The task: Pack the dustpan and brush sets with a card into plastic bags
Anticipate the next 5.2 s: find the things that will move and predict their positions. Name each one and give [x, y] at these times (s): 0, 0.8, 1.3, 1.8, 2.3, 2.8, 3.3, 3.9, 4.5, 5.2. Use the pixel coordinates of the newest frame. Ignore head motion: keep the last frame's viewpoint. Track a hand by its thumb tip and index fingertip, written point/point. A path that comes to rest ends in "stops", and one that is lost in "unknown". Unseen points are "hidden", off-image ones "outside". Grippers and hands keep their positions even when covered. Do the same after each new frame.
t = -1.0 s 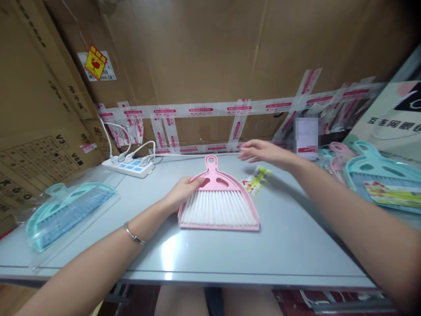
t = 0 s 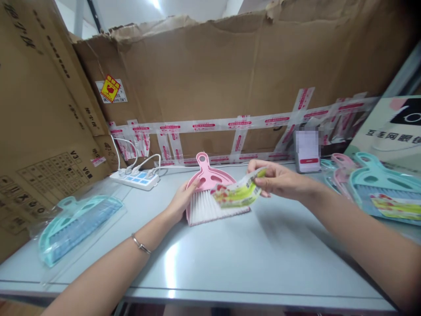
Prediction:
pink dustpan: [214, 195] [205, 175] [223, 183] [224, 186] [231, 204] [231, 196] [230, 189] [237, 186] [228, 183] [224, 179]
pink brush with white bristles: [210, 189] [202, 173] [221, 179] [221, 181] [227, 198] [226, 190] [225, 186] [233, 181] [225, 179] [221, 175]
yellow-green printed card: [238, 191] [204, 177] [222, 189] [233, 190] [242, 202] [239, 198] [240, 191] [239, 188] [225, 184] [222, 180]
clear plastic bag: [80, 213] [80, 213] [80, 213] [62, 217] [186, 156] [214, 168] [222, 174] [221, 182] stops
left hand: [202, 178]/[205, 179] [201, 180]/[194, 169] [143, 165]/[140, 172] [110, 183]/[108, 192] [182, 180]/[191, 167] [215, 205]/[231, 191] [227, 218]/[237, 202] [210, 188]/[220, 193] [220, 199]/[220, 191] [217, 198]/[217, 187]
right hand: [257, 180]/[254, 176] [238, 174]/[255, 168] [226, 186]/[227, 179] [228, 183]/[227, 176] [237, 195]/[231, 189] [232, 196]/[228, 188] [234, 197]/[232, 187] [241, 190]/[242, 179] [237, 191]/[237, 201] [242, 190]/[238, 183]

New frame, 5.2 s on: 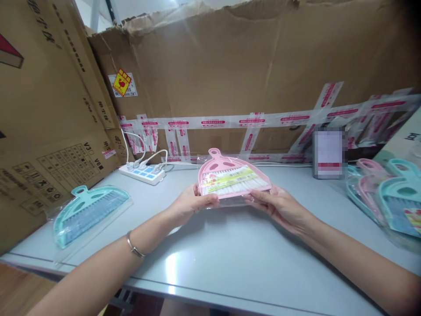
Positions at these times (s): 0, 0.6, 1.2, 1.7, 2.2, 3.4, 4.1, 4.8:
pink dustpan: [230, 178] [236, 171] [224, 170] [231, 170] [221, 187] [201, 173] [223, 186] [221, 208]
pink brush with white bristles: [228, 174] [233, 165] [224, 165] [231, 165] [220, 180] [201, 169] [221, 181] [220, 203]
yellow-green printed card: [228, 180] [236, 178] [226, 180] [231, 184] [226, 200] [270, 186] [281, 186] [281, 186]
clear plastic bag: [229, 183] [235, 177] [225, 172] [231, 171] [223, 191] [207, 177] [224, 184] [104, 163]
left hand: [222, 198]/[222, 186] [225, 220]/[218, 170] [203, 178]/[202, 181] [205, 181]/[197, 165] [210, 182]/[210, 181] [195, 174]/[189, 167] [200, 174]/[205, 172] [80, 156]/[60, 150]
right hand: [249, 191]/[245, 183] [249, 189]/[251, 190] [246, 227]/[247, 172] [251, 188]/[257, 171] [251, 185]/[253, 167] [272, 172]/[287, 168] [240, 186]/[239, 179] [239, 196]/[235, 190]

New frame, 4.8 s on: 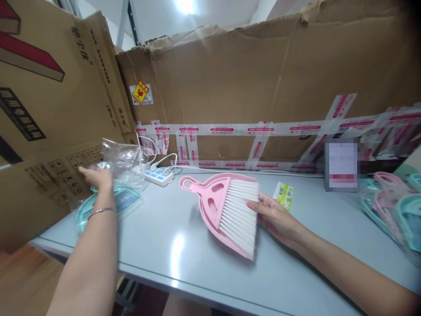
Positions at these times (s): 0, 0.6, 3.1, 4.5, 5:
pink dustpan: [227, 211] [221, 204] [215, 184] [199, 197] [199, 197]
pink brush with white bristles: [227, 206] [225, 201] [245, 199] stops
clear plastic bag: [122, 162] [113, 188] stops
teal dustpan: [411, 218] [411, 218] hidden [248, 197] [223, 190]
teal brush with blue bristles: [414, 214] [414, 214] hidden [246, 192] [223, 187]
yellow-green printed card: outside outside hidden hidden [273, 216]
clear plastic bag: [409, 228] [409, 228] hidden hidden [119, 177]
left hand: [103, 155]/[88, 150] [211, 191]/[214, 175] [213, 182]/[219, 171] unknown
right hand: [245, 200]/[241, 195] [242, 188]/[244, 176] unknown

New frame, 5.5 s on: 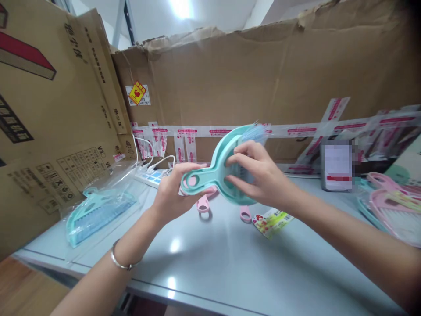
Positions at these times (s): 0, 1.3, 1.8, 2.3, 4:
teal dustpan: [230, 165] [204, 182] [188, 181] stops
teal brush with blue bristles: [242, 158] [260, 188] stops
pink dustpan: [398, 211] hidden [328, 179] hidden [243, 200]
pink brush with white bristles: [398, 207] hidden [323, 173] hidden [245, 197]
yellow-green printed card: [405, 198] hidden [324, 164] hidden [320, 206]
clear plastic bag: [399, 219] hidden [332, 194] hidden [120, 179]
left hand: [213, 193]/[203, 170] [206, 201]/[205, 197] [237, 175]/[233, 176] unknown

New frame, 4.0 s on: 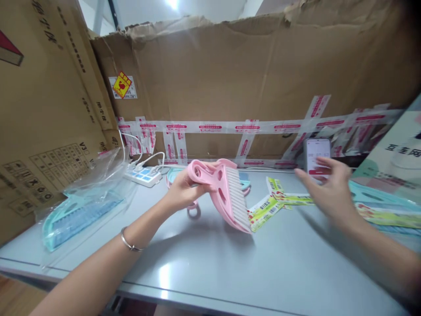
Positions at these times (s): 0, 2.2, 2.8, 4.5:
pink dustpan: [224, 195] [192, 182] stops
teal dustpan: [388, 211] [324, 166] [221, 168] [227, 180]
teal brush with blue bristles: [384, 205] [320, 161] [217, 163] [229, 176]
yellow-green printed card: [389, 218] [332, 171] [225, 174] [273, 208]
clear plastic bag: [388, 225] [331, 180] [224, 179] [98, 171]
left hand: [217, 186]/[215, 173] [197, 165]/[198, 165] [192, 160]/[196, 178] [217, 161]/[209, 151]
right hand: [296, 169]/[311, 157] [332, 149]/[340, 157] [237, 177]/[238, 183] [286, 173]/[297, 161]

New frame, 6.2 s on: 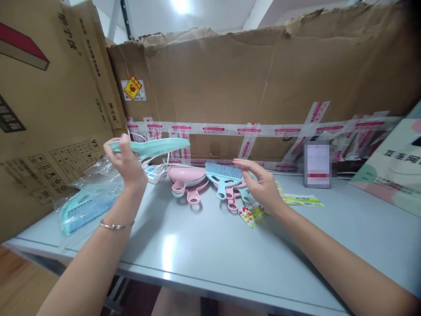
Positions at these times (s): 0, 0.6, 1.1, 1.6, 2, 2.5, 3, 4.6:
teal dustpan: [155, 147] [212, 188] [226, 185] [213, 178] [197, 161] [214, 188] [215, 207] [229, 225]
teal brush with blue bristles: [224, 176] [224, 176] [224, 176] [224, 176] [221, 183] [239, 163] [250, 182] [226, 214]
left hand: [165, 137]/[164, 141] [200, 119]/[210, 132] [211, 177]/[213, 170] [198, 167]/[196, 168] [181, 156]/[179, 154] [202, 173]/[205, 171] [209, 190]/[214, 178] [226, 201]/[227, 195]
right hand: [243, 173]/[232, 165] [240, 171]/[224, 177] [237, 185]/[236, 184] [262, 176]/[263, 180] [237, 186]/[223, 182] [253, 169]/[247, 167] [259, 164]/[255, 165] [220, 174]/[219, 177]

